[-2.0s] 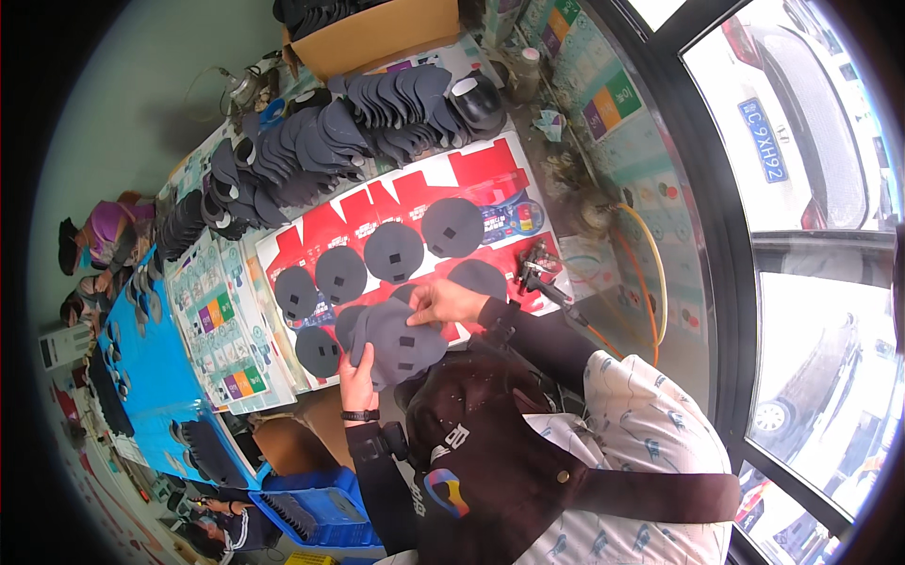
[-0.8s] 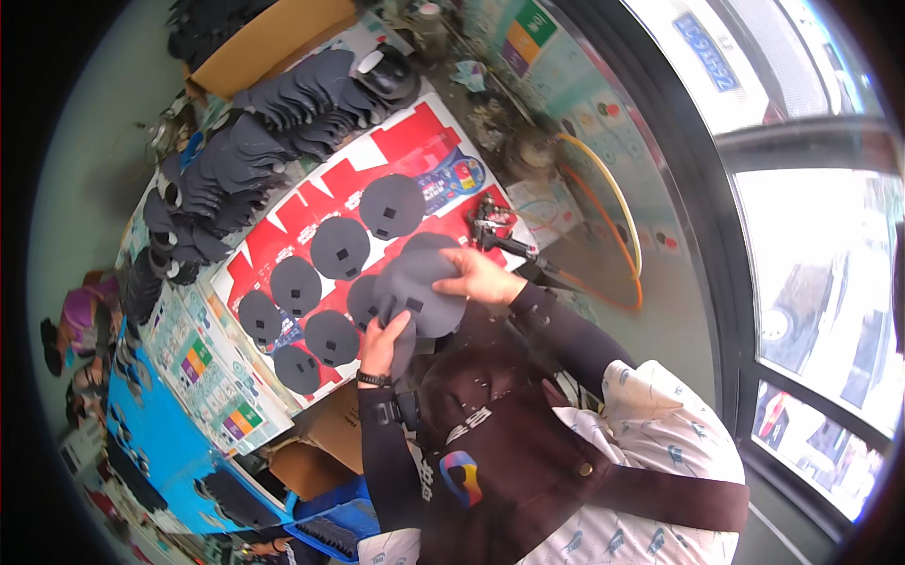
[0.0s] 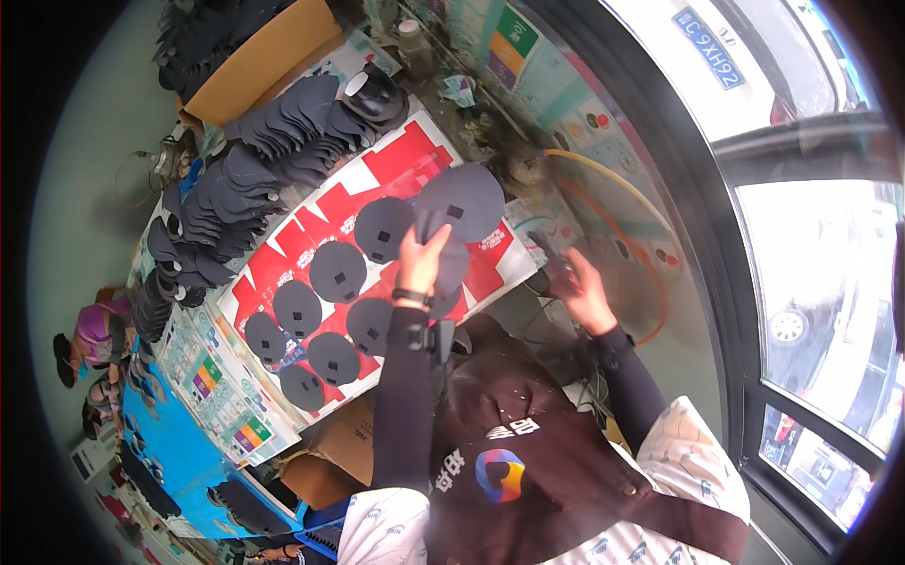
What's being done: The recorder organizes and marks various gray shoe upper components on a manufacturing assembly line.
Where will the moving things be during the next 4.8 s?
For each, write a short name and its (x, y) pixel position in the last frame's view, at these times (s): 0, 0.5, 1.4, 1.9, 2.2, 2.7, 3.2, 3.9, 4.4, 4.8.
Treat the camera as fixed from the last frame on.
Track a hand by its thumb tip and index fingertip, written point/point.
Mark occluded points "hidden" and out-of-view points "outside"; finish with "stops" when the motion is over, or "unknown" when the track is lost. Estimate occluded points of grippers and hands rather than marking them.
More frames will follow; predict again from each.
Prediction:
spray gun: (556, 266) (540, 264) (459, 265) (450, 313) (506, 289) (548, 265) (508, 276) (256, 378) (254, 347) (246, 342)
gray round fabric piece: (461, 203) (452, 219) stops
stack of gray fabric pieces: (444, 261) (448, 260) (389, 531) (385, 523) stops
left hand: (441, 231)/(434, 222) (448, 256)/(436, 255) (401, 546)/(403, 529) (372, 497)/(372, 498) (384, 341)/(388, 327) (400, 212)/(417, 201) (287, 294)/(297, 273) (327, 475)/(326, 464) (369, 499)/(369, 491) (352, 496)/(351, 488)
right hand: (557, 285)/(554, 264) (544, 291)/(542, 275) (474, 270)/(468, 263) (456, 322)/(454, 302) (520, 302)/(515, 287) (556, 288)/(549, 275) (523, 299)/(514, 286) (268, 382)/(269, 369) (265, 351)/(266, 344) (256, 346)/(259, 335)

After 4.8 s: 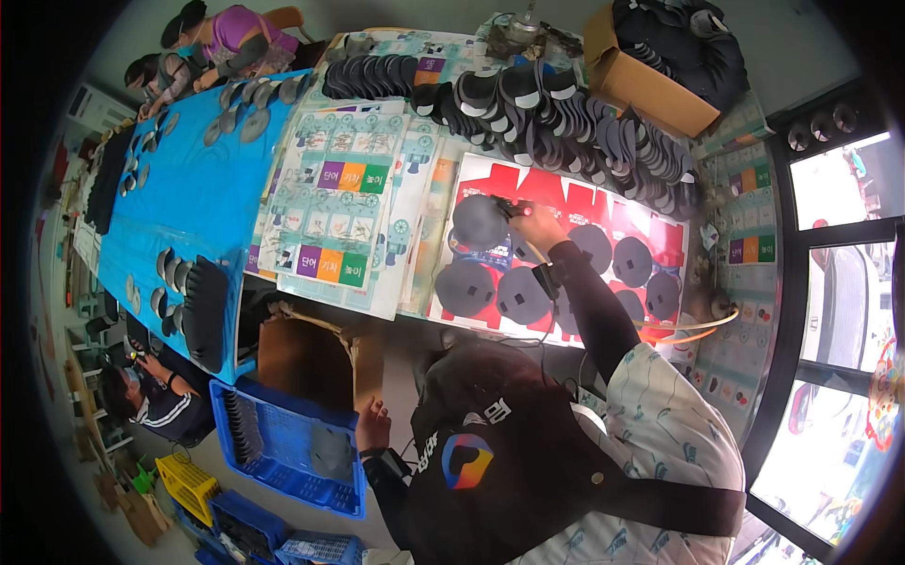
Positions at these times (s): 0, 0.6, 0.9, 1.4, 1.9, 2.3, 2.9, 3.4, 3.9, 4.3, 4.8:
spray gun: (512, 210) (523, 214) (514, 215) (505, 238) (518, 225) (565, 272) (491, 286) (491, 298) (501, 303) (492, 303) (563, 299)
gray round fabric piece: (464, 288) (464, 288) (464, 288) (452, 315) (466, 284) (472, 283) (464, 285) stops
left hand: (366, 406)/(372, 397) (379, 394)/(384, 386) (421, 328)/(406, 320) (437, 316)/(428, 320) (468, 292)/(468, 278) (485, 281)/(480, 270) (384, 392)/(388, 383) (397, 439)/(402, 432) (388, 427)/(393, 423) (388, 420)/(396, 417) (393, 419)/(403, 415)
right hand: (517, 222)/(518, 219) (526, 222)/(525, 214) (521, 229)/(520, 228) (512, 249)/(514, 251) (529, 241)/(526, 234) (561, 287)/(558, 276) (498, 298)/(498, 289) (502, 305)/(495, 295) (504, 317)/(506, 309) (502, 315)/(500, 301) (565, 310)/(567, 305)

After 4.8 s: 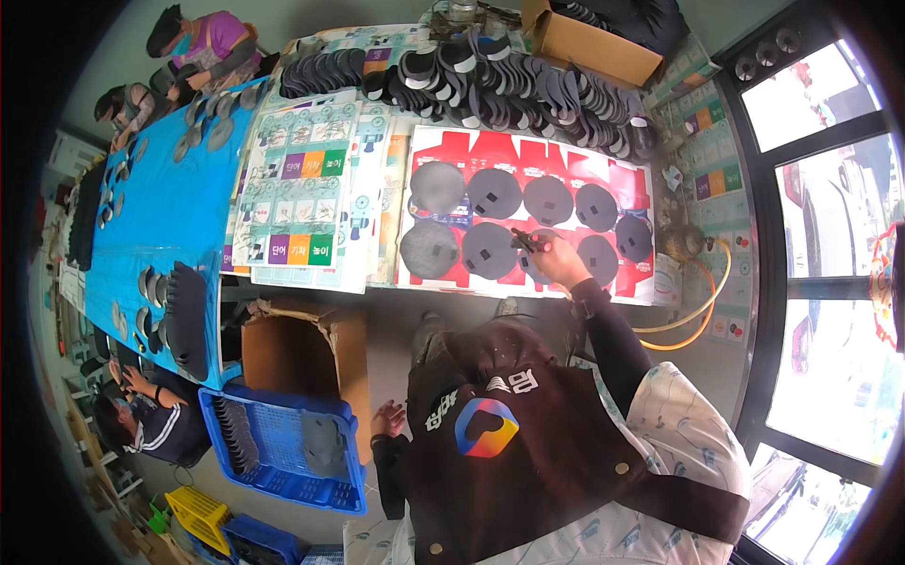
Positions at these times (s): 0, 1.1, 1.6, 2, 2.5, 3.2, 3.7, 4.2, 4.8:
spray gun: (527, 243) (521, 261) (523, 265) (532, 239) (524, 193) (536, 187) (530, 201) (585, 194) (570, 207)
left hand: (381, 403)/(392, 398) (401, 401)/(404, 398) (394, 398)/(397, 394) (397, 405)/(401, 401) (396, 399)/(400, 395) (400, 397)/(403, 392) (398, 400)/(402, 396) (400, 401)/(410, 392) (409, 391)/(414, 385)
right hand: (531, 253)/(533, 249) (529, 269)/(526, 265) (522, 276)/(519, 271) (540, 250)/(540, 246) (530, 199)/(531, 200) (542, 194)/(542, 195) (538, 210)/(537, 211) (589, 202)/(586, 202) (582, 214)/(579, 211)

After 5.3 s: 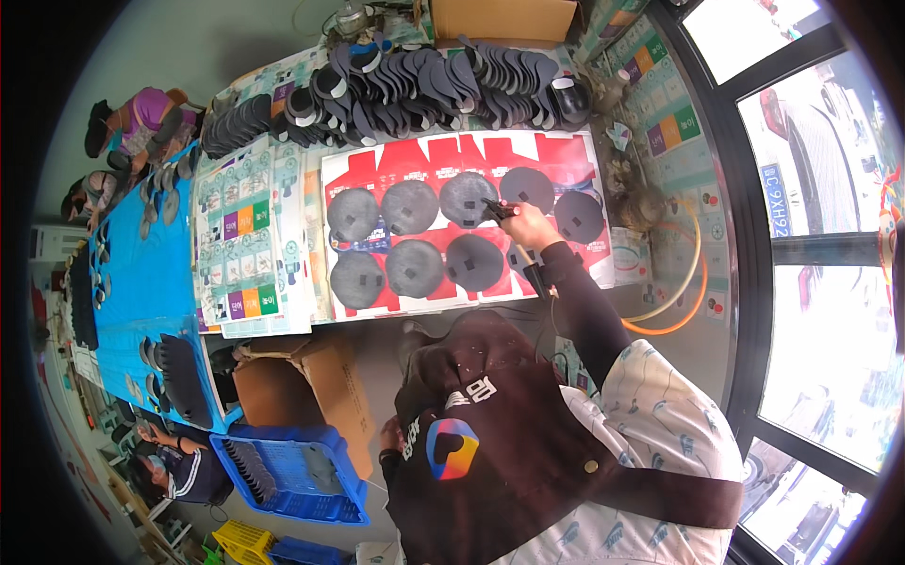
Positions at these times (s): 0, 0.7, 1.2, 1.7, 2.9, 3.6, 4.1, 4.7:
spray gun: (499, 210) (488, 203) (506, 255) (497, 265) (513, 275) (557, 256) (583, 259) (570, 275)
left hand: (392, 417)/(400, 413) (399, 417)/(400, 410) (410, 427)/(413, 420) (402, 415)/(406, 410) (418, 419)/(421, 414) (410, 399)/(413, 395) (417, 408)/(419, 401) (415, 407)/(417, 399)
right hand: (504, 215)/(505, 219) (493, 212)/(492, 211) (510, 261)/(509, 262) (505, 273)/(506, 264) (525, 273)/(520, 272) (566, 262)/(561, 259) (587, 263)/(583, 259) (580, 278)/(578, 276)

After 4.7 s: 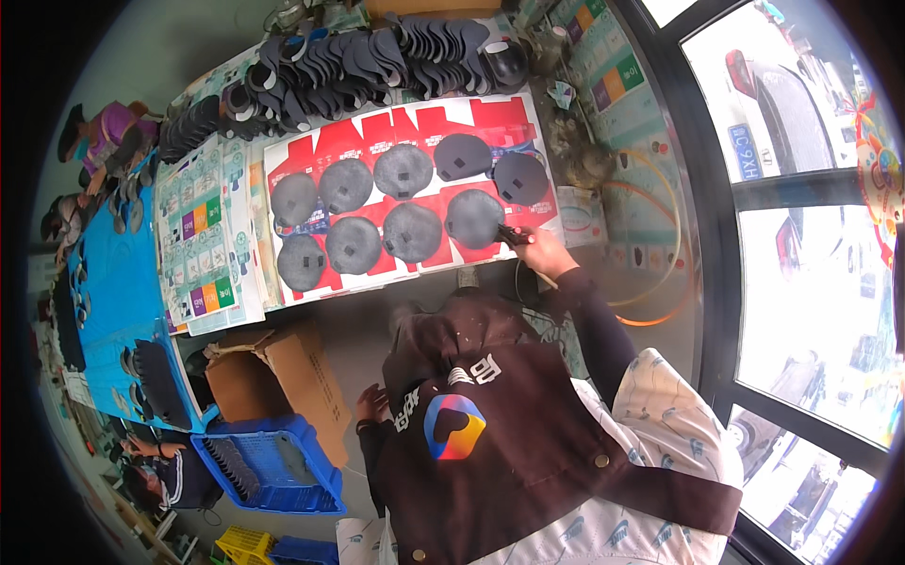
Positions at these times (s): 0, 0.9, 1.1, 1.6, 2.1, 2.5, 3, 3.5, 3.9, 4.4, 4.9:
spray gun: (512, 237) (499, 150) (490, 145) (495, 133) (512, 146) (489, 168) (566, 170) (550, 176) (567, 185) (563, 192) (550, 193)
left hand: (375, 386)/(377, 378) (380, 392)/(382, 384) (386, 396)/(393, 391) (380, 385)/(382, 380) (382, 388)/(387, 383) (381, 385)/(386, 379) (378, 376)/(381, 371) (374, 373)/(380, 368) (376, 373)/(380, 368) (374, 373)/(378, 368) (383, 382)/(384, 374)
right hand: (522, 240)/(522, 238) (501, 163)/(505, 166) (495, 159)/(500, 163) (501, 144)/(496, 136) (514, 163)/(512, 162) (504, 182)/(506, 188) (560, 189)/(557, 190) (550, 193)/(549, 191) (567, 197)/(566, 195) (559, 207)/(556, 213) (550, 207)/(548, 205)

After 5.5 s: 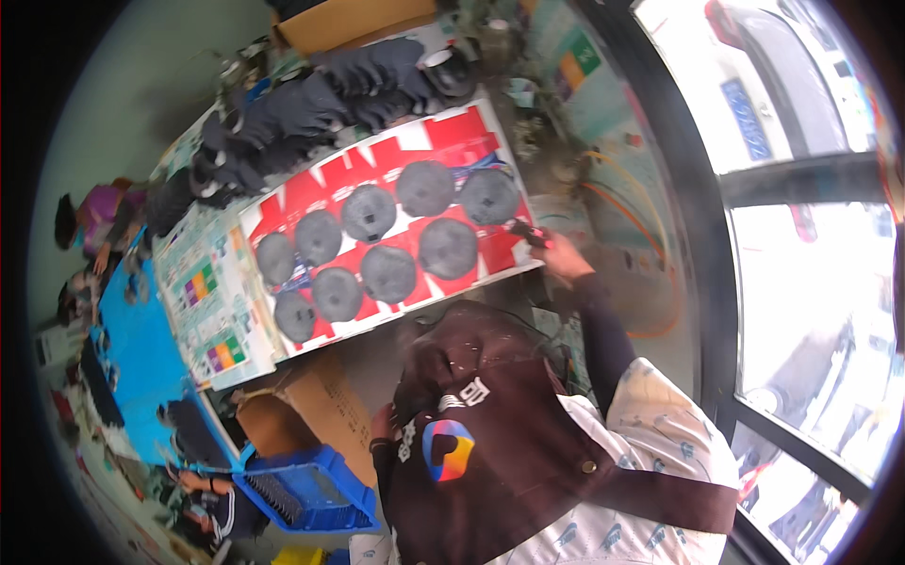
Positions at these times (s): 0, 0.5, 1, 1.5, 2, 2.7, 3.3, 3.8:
spray gun: (527, 234) (562, 226) (517, 241) stops
left hand: (393, 405)/(393, 398) (295, 359)/(292, 352) (298, 296)/(297, 284) (280, 332)/(279, 326) (292, 324)/(289, 317) (289, 319)/(289, 314) (295, 326)/(293, 318) (287, 318)/(284, 314)
right hand: (543, 248)/(540, 236) (538, 236)/(548, 210) (386, 294)/(390, 289) (384, 310)/(383, 310) (386, 296)/(387, 302) (382, 295)/(383, 305) stops

